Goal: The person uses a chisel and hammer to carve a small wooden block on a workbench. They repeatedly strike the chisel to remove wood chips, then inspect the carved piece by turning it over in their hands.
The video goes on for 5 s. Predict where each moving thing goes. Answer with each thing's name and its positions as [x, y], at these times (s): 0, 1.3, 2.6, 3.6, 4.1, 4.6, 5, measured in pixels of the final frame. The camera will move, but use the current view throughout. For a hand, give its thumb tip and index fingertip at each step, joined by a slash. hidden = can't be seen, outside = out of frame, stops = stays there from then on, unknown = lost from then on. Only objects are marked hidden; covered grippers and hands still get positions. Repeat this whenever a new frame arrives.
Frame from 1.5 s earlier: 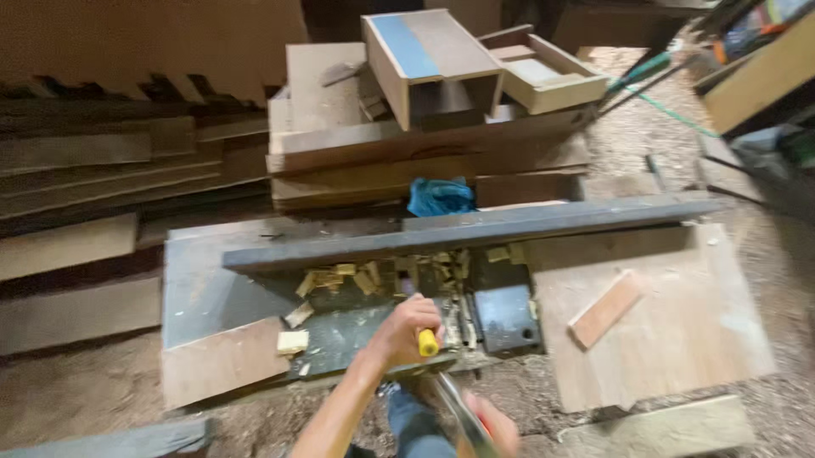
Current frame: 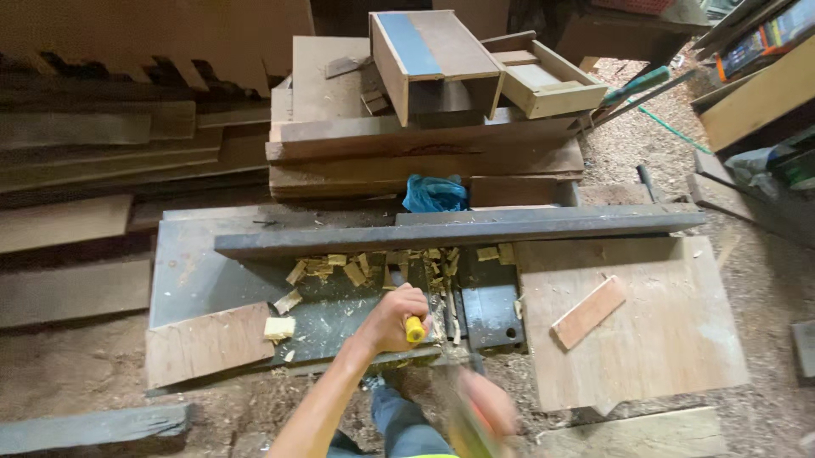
yellow-handled chisel: [411, 323] [408, 327] [413, 337] [403, 330] [329, 291] [404, 281] [410, 279]
claw hammer with orange and black handle: [474, 415] [442, 389] [439, 414] [481, 403] [469, 348] [494, 307] [511, 272]
small notched wooden block: [397, 267] [397, 267] [397, 267] [397, 267] [397, 267] [400, 266] [428, 250]
left hand: [428, 326]/[414, 326] [428, 334]/[414, 335] [421, 340]/[414, 336] [427, 324]/[412, 331] [348, 268]/[355, 286] [413, 302]/[401, 271] [424, 287]/[412, 250]
right hand: [448, 385]/[453, 392] [443, 394]/[448, 389] [429, 388]/[434, 389] [468, 391]/[469, 380] [455, 346]/[466, 344] [464, 311]/[467, 291] [438, 281]/[442, 265]

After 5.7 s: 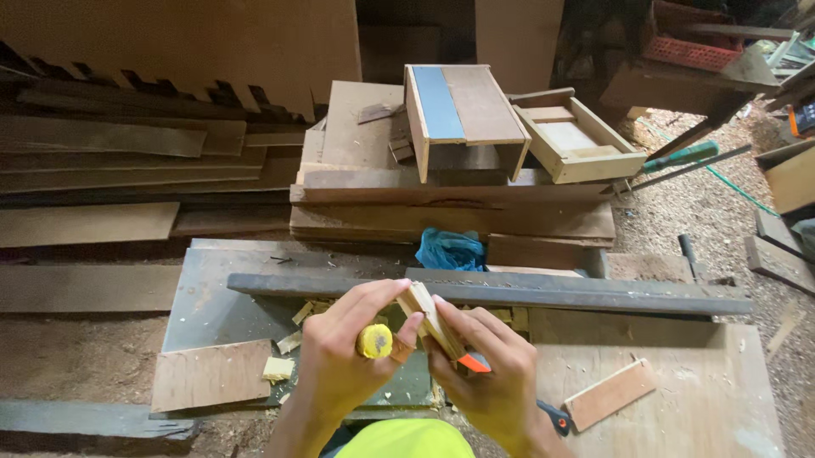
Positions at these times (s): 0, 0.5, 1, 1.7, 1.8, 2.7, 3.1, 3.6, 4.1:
yellow-handled chisel: [374, 342] [353, 334] [350, 337] [311, 324] [322, 321] [320, 352] [335, 351] [335, 347] [327, 350]
claw hammer with orange and black handle: [490, 373] [490, 373] [490, 373] [490, 373] [490, 373] [461, 355] [455, 360] [429, 360] [371, 384]
small notched wooden block: [430, 321] [422, 322] [412, 324] [385, 336] [377, 357] stops
left hand: [414, 315]/[400, 280] [407, 321]/[396, 278] [389, 321]/[392, 283] [344, 303]/[342, 329] [355, 302]/[353, 328] [347, 332]/[345, 356] [364, 331]/[356, 355] [362, 328]/[354, 353] [352, 330]/[346, 354]
right hand: [434, 343]/[439, 299] [427, 340]/[431, 298] [420, 346]/[421, 304] [406, 344]/[414, 322] [428, 340]/[430, 325] [462, 362]/[472, 360] [460, 368]/[467, 363] [451, 364]/[458, 358] [437, 378]/[445, 365]

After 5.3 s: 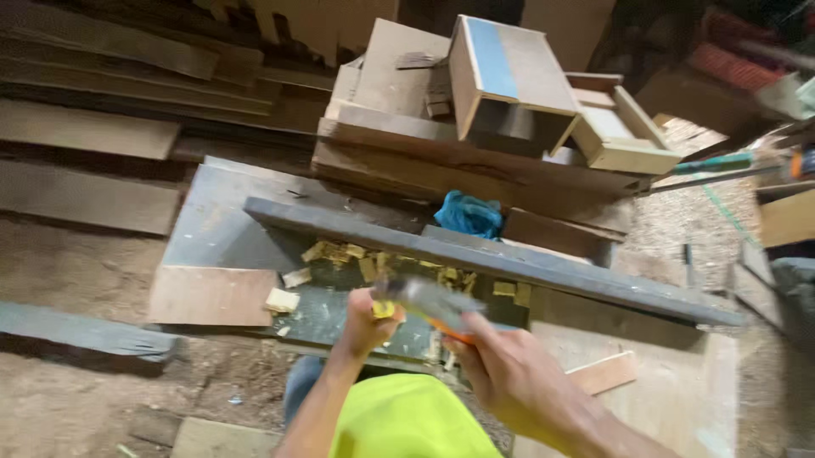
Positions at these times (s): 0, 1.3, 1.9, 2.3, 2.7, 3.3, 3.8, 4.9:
yellow-handled chisel: [382, 309] [393, 319] [385, 315] [390, 318] [375, 306] [369, 295] [354, 303] [348, 317]
claw hammer with orange and black handle: [458, 332] [447, 342] [464, 343] [449, 366] [468, 329] [437, 327] stops
left hand: [406, 294]/[397, 306] [413, 316]/[405, 321] [405, 305]/[388, 319] [416, 300]/[400, 318] [397, 293]/[390, 309] [389, 285]/[386, 296] [378, 289]/[376, 304] [373, 299]/[372, 311]
right hand: [469, 349]/[474, 342] [461, 352]/[464, 344] [481, 357]/[484, 356] [459, 375]/[466, 371] [471, 329]/[472, 325] [432, 326]/[445, 345] stops

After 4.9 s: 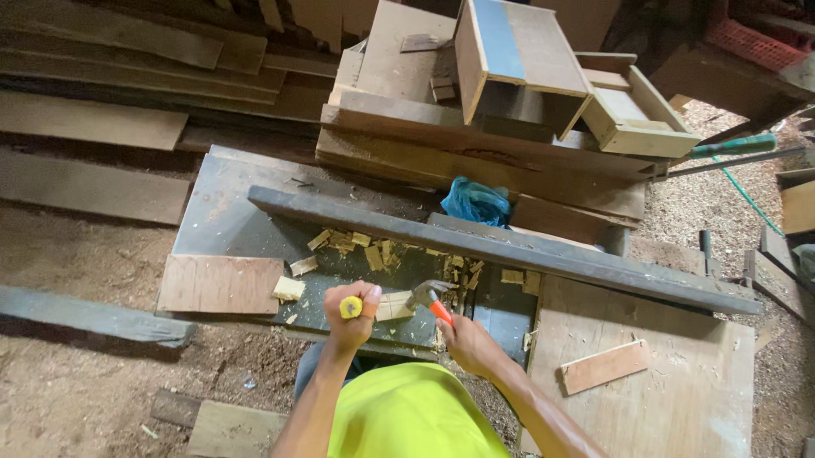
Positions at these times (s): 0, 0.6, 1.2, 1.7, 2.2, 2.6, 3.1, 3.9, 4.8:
yellow-handled chisel: [352, 307] [365, 303] [373, 303] [373, 302] [365, 296] [326, 290] [379, 300] [363, 285] [380, 276]
claw hammer with orange and black handle: [443, 316] [473, 296] [440, 344] [431, 318] [444, 311] stops
left hand: [376, 288]/[375, 301] [388, 284]/[382, 301] [402, 289]/[393, 307] [398, 295]/[393, 295] [388, 281]/[381, 299] [356, 276]/[354, 299] [404, 280]/[395, 298] [393, 269]/[390, 282] [402, 270]/[394, 272]
right hand: [439, 320]/[449, 338] [474, 318]/[470, 319] [434, 359]/[425, 340] [437, 333]/[442, 336] [439, 315]/[451, 333] stops

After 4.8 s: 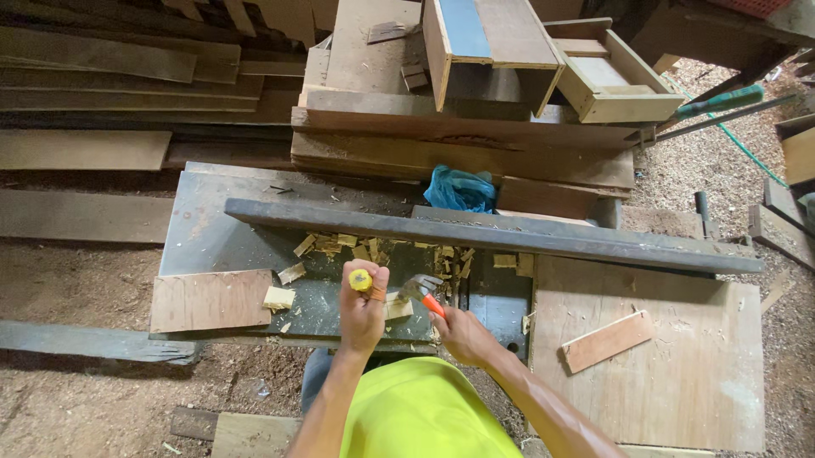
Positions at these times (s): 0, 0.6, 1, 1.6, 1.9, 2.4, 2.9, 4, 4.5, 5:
yellow-handled chisel: [362, 280] [375, 279] [373, 279] [382, 279] [390, 277] [392, 285] [388, 286] [385, 283] [429, 263] [356, 280]
claw hammer with orange and black handle: [436, 308] [435, 306] [435, 307] [492, 271] [448, 326] [438, 332] [478, 313] [451, 315] [437, 315] [436, 312]
left hand: [383, 271]/[376, 275] [400, 269]/[391, 284] [399, 266]/[389, 285] [403, 270]/[391, 287] [405, 274]/[392, 287] [409, 278]/[396, 289] [408, 283]/[396, 289] [408, 277]/[392, 292] [438, 268]/[434, 268] [388, 277]/[378, 290]
right hand: [431, 314]/[441, 334] [432, 311]/[443, 335] [433, 312]/[444, 335] [488, 289]/[482, 301] [450, 337]/[454, 342] [446, 351]/[454, 351] [499, 332]/[495, 354] [449, 314]/[456, 341] [438, 312]/[453, 342] [437, 312]/[451, 342]

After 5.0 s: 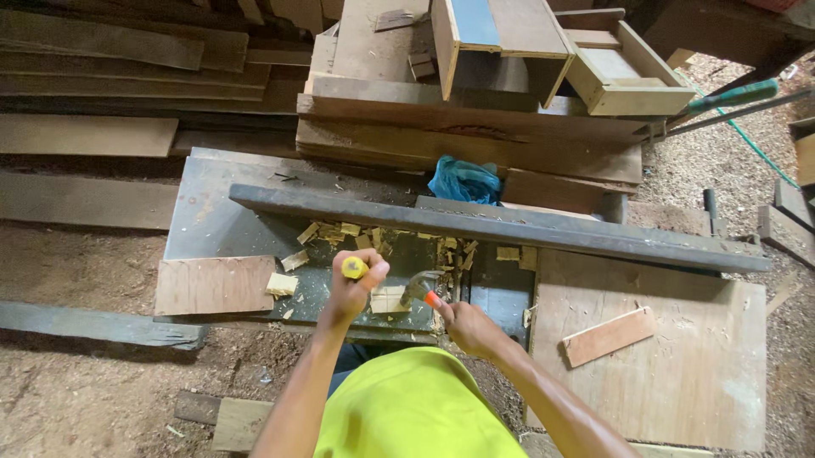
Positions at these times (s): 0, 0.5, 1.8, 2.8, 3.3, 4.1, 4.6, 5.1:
yellow-handled chisel: [355, 268] [361, 282] [377, 346] [377, 328] [382, 326] [373, 354] [386, 349] [329, 333]
claw hammer with orange and black handle: [436, 303] [435, 304] [434, 301] [520, 387] [436, 373] [427, 299] [430, 294] [434, 293]
left hand: [388, 266]/[377, 279] [395, 275]/[375, 286] [400, 344]/[382, 350] [403, 312]/[390, 321] [408, 318]/[398, 323] [395, 359]/[379, 364] [411, 347]/[396, 358] [352, 302]/[357, 315]
right hand: [437, 303]/[450, 333] [435, 301]/[450, 334] [436, 302]/[448, 334] [449, 433]/[465, 419] [462, 374]/[465, 360] [427, 298]/[440, 324] [432, 296]/[447, 323] [435, 293]/[449, 319]

